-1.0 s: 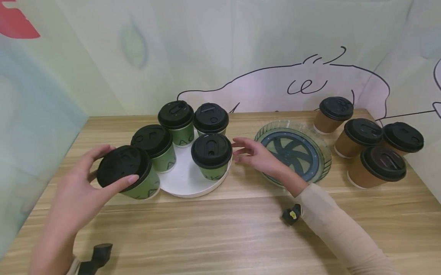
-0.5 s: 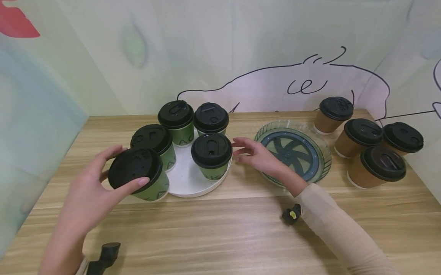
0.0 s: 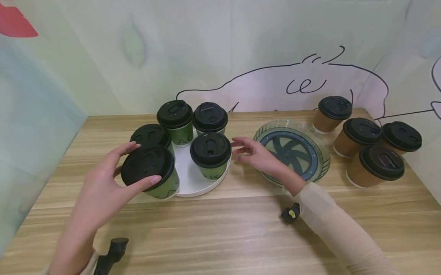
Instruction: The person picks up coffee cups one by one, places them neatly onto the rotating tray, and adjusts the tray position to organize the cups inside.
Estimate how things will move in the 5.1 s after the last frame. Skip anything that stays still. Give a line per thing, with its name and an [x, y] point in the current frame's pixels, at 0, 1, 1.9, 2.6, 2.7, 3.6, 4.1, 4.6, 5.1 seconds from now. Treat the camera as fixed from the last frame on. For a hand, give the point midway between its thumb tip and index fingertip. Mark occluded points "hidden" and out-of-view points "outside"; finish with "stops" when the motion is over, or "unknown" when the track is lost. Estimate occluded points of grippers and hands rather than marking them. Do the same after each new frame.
green coffee cup with black lid: [152, 173] [167, 166] [172, 169] stops
left hand: [142, 158] [159, 155] [164, 159] [164, 161] [165, 160] [166, 161] [166, 161] [164, 160] [162, 160]

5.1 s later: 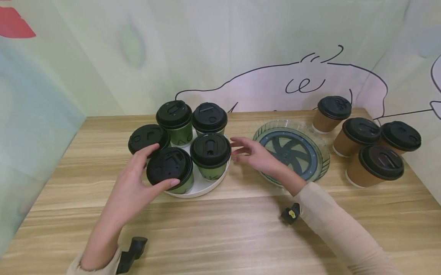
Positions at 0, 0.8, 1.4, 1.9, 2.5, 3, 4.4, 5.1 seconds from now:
left hand: [161, 161] [164, 159] [190, 153] [221, 144] [249, 140] [260, 147] [252, 155] [252, 155]
right hand: [224, 148] [230, 137] [246, 122] [260, 120] [271, 120] [276, 122] [284, 129] [291, 128]

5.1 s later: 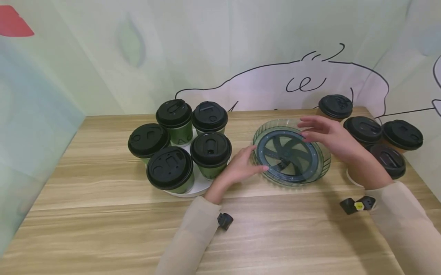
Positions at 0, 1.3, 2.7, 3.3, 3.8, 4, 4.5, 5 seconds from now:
right hand: [292, 126] [335, 127] [368, 144] [369, 148] [367, 152] stops

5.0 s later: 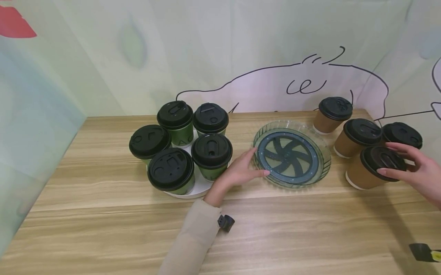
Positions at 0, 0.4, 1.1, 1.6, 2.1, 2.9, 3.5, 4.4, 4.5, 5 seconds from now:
brown coffee cup with black lid: [375, 168] [375, 166] [371, 156] [360, 151] [343, 147] [311, 149] [288, 148] [275, 148] [275, 148] [272, 142]
right hand: [369, 154] [371, 151] [366, 141] [355, 137] [339, 134] [306, 136] [282, 135] [267, 138] [267, 139] [279, 130]

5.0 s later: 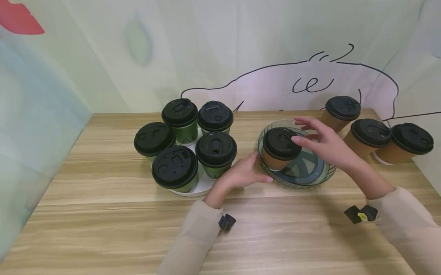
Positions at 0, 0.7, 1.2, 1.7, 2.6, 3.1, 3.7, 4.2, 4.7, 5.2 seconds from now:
right hand: [285, 129] [312, 122] [331, 120] [346, 119] [360, 119] [364, 120] [362, 123] stops

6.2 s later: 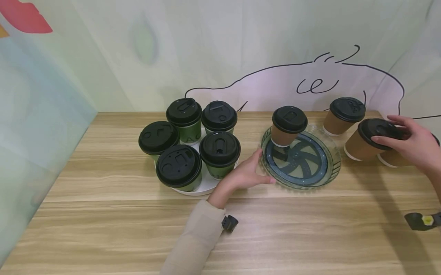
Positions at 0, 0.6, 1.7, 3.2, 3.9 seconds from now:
brown coffee cup with black lid: [370, 140] [368, 136] [344, 140] [300, 153] [287, 152]
right hand: [369, 125] [364, 122] [340, 127] [293, 144] [280, 143]

